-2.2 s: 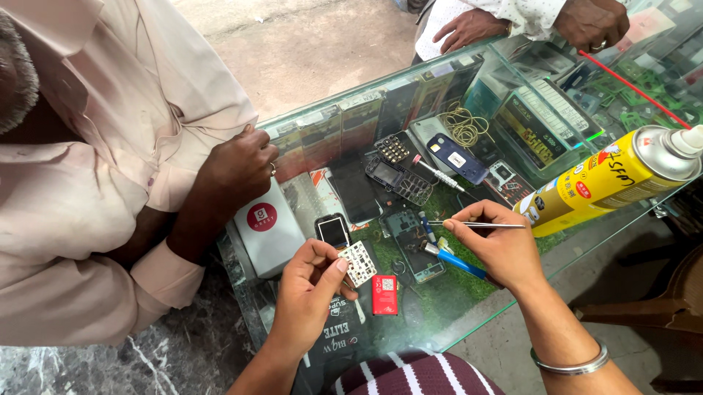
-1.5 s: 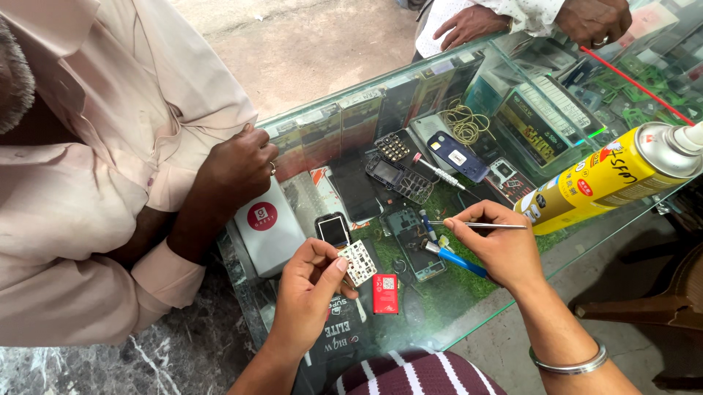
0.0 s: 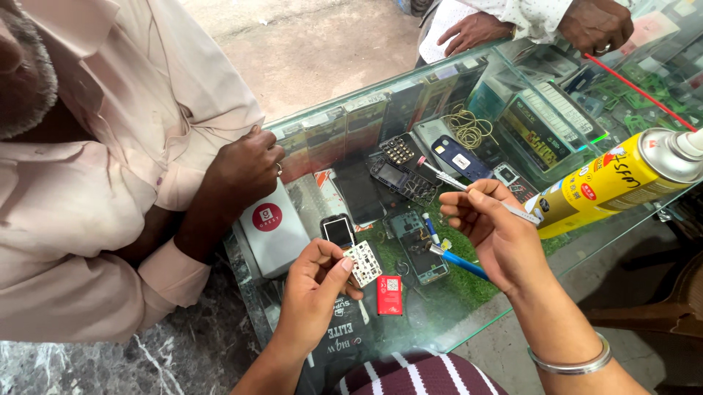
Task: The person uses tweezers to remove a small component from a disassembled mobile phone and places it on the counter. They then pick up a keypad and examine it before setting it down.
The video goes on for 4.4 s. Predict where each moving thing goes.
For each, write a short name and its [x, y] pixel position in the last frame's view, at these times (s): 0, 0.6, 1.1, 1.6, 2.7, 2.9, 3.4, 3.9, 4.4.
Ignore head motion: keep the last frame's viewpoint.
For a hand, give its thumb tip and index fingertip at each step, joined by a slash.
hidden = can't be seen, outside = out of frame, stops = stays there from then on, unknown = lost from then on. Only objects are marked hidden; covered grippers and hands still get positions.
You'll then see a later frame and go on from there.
white perforated keypad membrane: [362, 263] [361, 263] [361, 260] [366, 255] [320, 246] [321, 246] [351, 254] [355, 255] [371, 268]
metal tweezers: [490, 201] [446, 226] [444, 224] [439, 221] [450, 228] [432, 238] [414, 254] [401, 265] hidden
left hand: [347, 261]/[346, 263] [346, 260]/[345, 263] [346, 258]/[346, 259] [347, 257]/[352, 260] [298, 247]/[298, 245] [299, 247]/[299, 247] [334, 255]/[335, 257] [336, 255]/[340, 258] [353, 264]/[355, 264]
right hand: [478, 194]/[474, 193] [443, 232]/[439, 226] [429, 228]/[431, 224] [429, 225]/[428, 220] [419, 233]/[431, 229] [414, 241]/[412, 234] [410, 272]/[442, 284] [402, 267]/[406, 261] [380, 250]/[371, 246]

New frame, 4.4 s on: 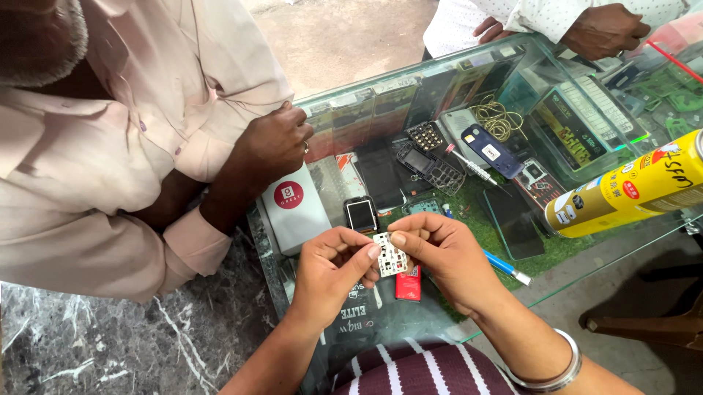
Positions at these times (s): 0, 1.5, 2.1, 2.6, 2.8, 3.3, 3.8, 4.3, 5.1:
white perforated keypad membrane: [390, 253] [379, 249] [382, 254] [388, 244] [389, 244] [389, 241] stops
left hand: [372, 248]/[374, 249] [363, 245]/[362, 246] [369, 252]/[366, 248] [370, 254]/[374, 247] [372, 253]/[376, 243] [370, 253]/[374, 237] stops
right hand: [401, 236]/[392, 231] [403, 248]/[402, 228] [401, 258]/[400, 236] [406, 250]/[406, 230] [407, 249]/[407, 230] [404, 247]/[406, 229] [408, 244]/[409, 228] [407, 248]/[408, 229] [406, 250]/[404, 235]

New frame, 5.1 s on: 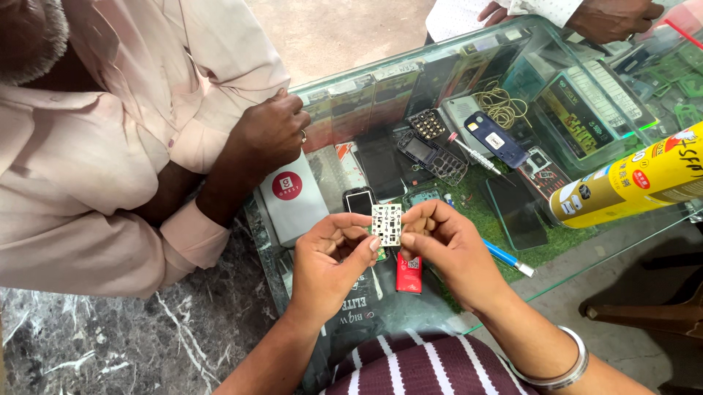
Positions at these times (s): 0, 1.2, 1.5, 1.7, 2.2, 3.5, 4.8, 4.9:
white perforated keypad membrane: [387, 225] [389, 230] [388, 225] [389, 227] [395, 234] [401, 242] stops
left hand: [374, 243]/[371, 223] [376, 244]/[373, 224] [374, 242]/[372, 222] [375, 244]/[373, 223] [383, 252]/[382, 228] [390, 259]/[380, 223] [387, 256]/[386, 233] [383, 253]/[386, 236]
right hand: [408, 238]/[405, 223] [406, 240]/[406, 213] [419, 222]/[419, 208] [426, 220]/[426, 198] [422, 211]/[414, 196] [416, 219]/[413, 192] [415, 235]/[420, 196] [413, 237]/[416, 200]

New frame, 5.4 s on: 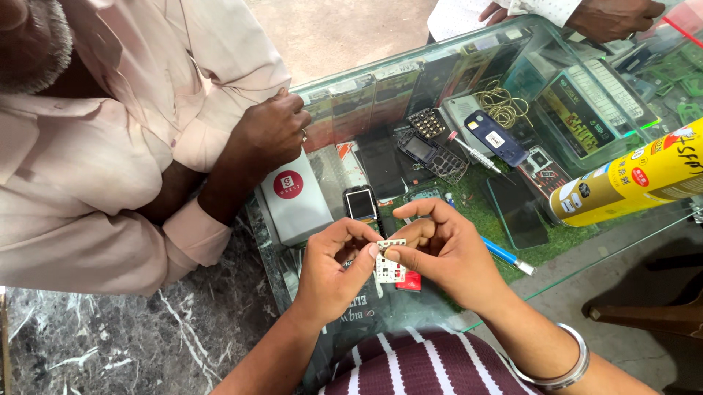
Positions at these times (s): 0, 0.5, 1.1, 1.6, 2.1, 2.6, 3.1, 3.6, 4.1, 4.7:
white perforated keypad membrane: [390, 261] [387, 262] [385, 255] [374, 232] [374, 222] [376, 222] stops
left hand: [375, 248]/[377, 244] [372, 252]/[373, 248] [373, 247]/[371, 242] [369, 234]/[360, 219] [364, 227]/[346, 208] [366, 228]/[348, 210] [369, 230]/[352, 209] stops
right hand: [396, 254]/[398, 216] [390, 257]/[393, 220] [394, 258]/[397, 223] [446, 219]/[448, 206] [442, 225]/[444, 206] [441, 258]/[446, 238] [433, 259]/[423, 238] [433, 249]/[429, 218] [428, 253]/[427, 231] [422, 256]/[424, 241]

